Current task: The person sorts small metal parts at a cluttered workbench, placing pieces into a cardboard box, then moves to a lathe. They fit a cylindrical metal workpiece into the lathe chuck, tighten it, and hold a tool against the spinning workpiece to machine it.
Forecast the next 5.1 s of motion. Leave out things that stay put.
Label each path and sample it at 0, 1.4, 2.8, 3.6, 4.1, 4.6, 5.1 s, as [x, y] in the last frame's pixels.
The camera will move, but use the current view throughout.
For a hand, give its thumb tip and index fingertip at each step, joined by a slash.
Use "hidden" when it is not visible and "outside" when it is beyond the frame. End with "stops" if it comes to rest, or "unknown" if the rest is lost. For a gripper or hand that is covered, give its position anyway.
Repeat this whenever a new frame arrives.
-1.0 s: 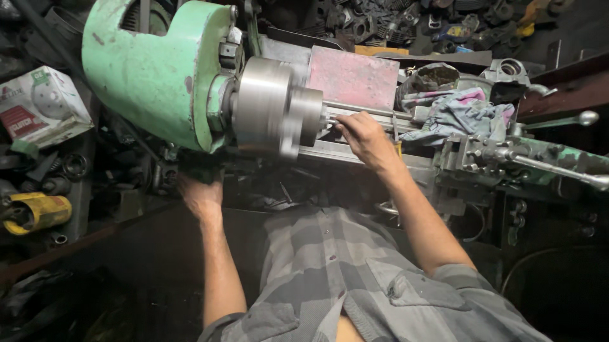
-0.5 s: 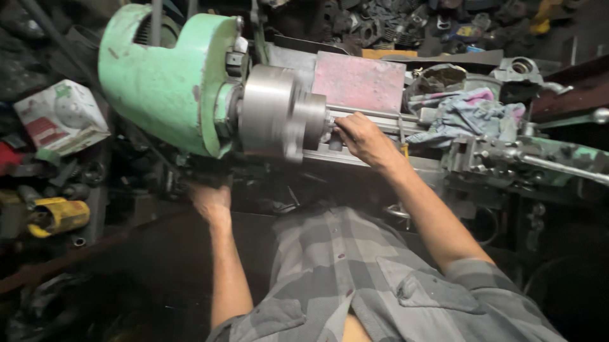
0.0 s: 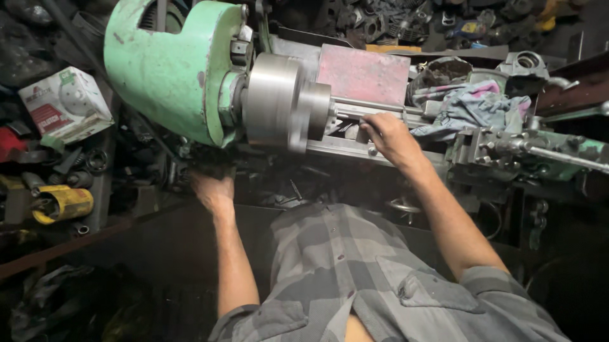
small gray piece of sandpaper: hidden hidden [278, 201] [362, 134] [341, 118] stops
left hand: [230, 166]/[189, 167] [235, 174]/[198, 172] [239, 187]/[204, 169] [223, 181]/[196, 171] [218, 173]/[192, 172] [217, 173]/[194, 174] [220, 178]/[198, 176]
right hand: [361, 127]/[362, 120] [361, 135]/[361, 127] [280, 201]/[274, 189] [359, 142]/[359, 128] [344, 123]/[346, 115] stops

